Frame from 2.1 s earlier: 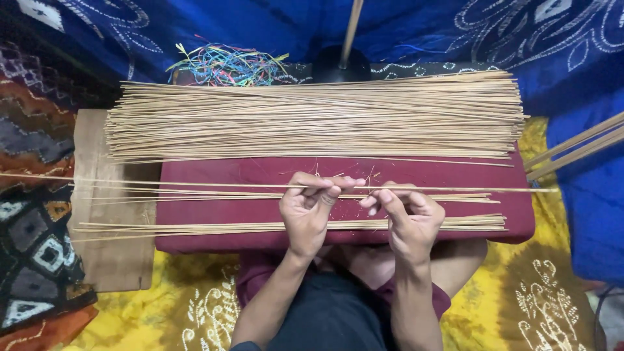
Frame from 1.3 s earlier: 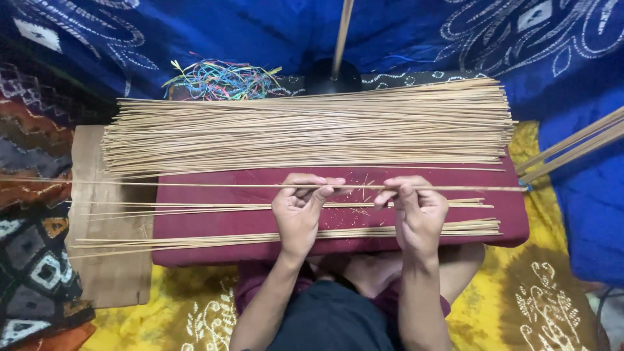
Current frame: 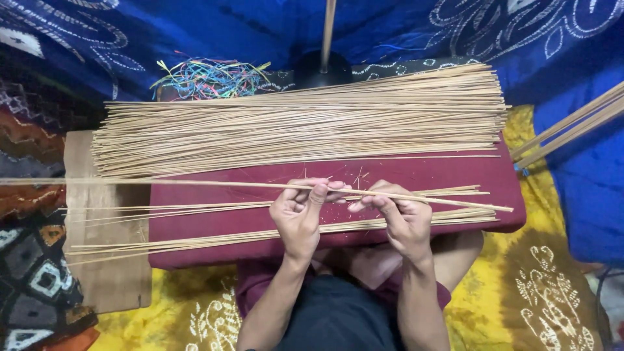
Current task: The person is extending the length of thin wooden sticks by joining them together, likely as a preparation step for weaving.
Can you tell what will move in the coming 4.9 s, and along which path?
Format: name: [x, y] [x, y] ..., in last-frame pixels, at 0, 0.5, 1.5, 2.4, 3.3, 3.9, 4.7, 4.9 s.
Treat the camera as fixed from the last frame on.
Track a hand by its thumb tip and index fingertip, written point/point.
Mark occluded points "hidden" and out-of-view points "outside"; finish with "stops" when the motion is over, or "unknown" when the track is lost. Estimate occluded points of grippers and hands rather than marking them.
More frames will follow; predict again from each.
long thin wooden stick: [255, 184] [250, 203] [237, 193] [245, 193] [247, 194] [244, 185] stops
left hand: [322, 183]/[325, 182] [327, 189]/[328, 190] [307, 182]/[312, 184] [307, 188]/[318, 186] [296, 189]/[302, 187] [295, 183]/[299, 185] [291, 183]/[297, 184] [287, 184]/[294, 186]
right hand: [372, 197]/[359, 204] [389, 182]/[373, 199] [351, 194]/[366, 150] [362, 193]/[355, 202] [374, 188]/[365, 199] [390, 190]/[367, 177] [385, 187]/[368, 191] [377, 191]/[367, 198]

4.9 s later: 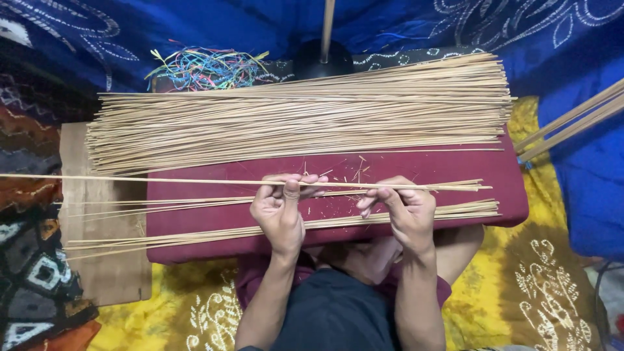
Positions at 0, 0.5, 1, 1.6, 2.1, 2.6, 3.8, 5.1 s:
long thin wooden stick: [239, 181] [240, 184] [238, 186] [250, 188] [262, 164] [266, 154] [256, 193] [258, 197]
left hand: [288, 178]/[294, 181] [290, 179]/[297, 180] [301, 174]/[307, 175] [314, 175]/[315, 173] [325, 171]/[323, 168] [266, 151]/[265, 149] [317, 185]/[321, 183] [300, 189]/[308, 191]
right hand: [380, 186]/[369, 193] [368, 190]/[360, 197] [360, 189]/[355, 199] [360, 194]/[358, 168] [434, 163]/[420, 164] [459, 160]/[444, 160] [368, 200]/[370, 190] [364, 197]/[356, 197]

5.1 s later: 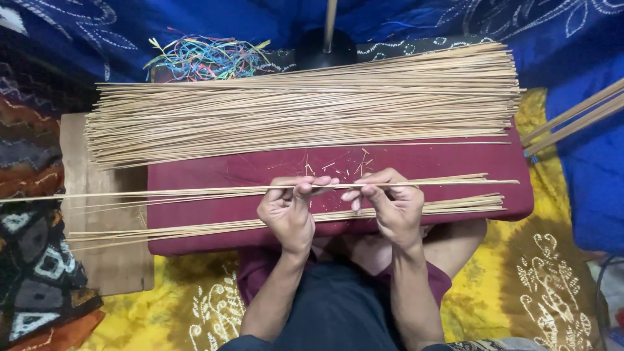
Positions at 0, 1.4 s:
left hand: [302, 179]/[309, 181] [339, 191]/[328, 175]
right hand: [367, 187]/[358, 188] [384, 184]/[375, 179]

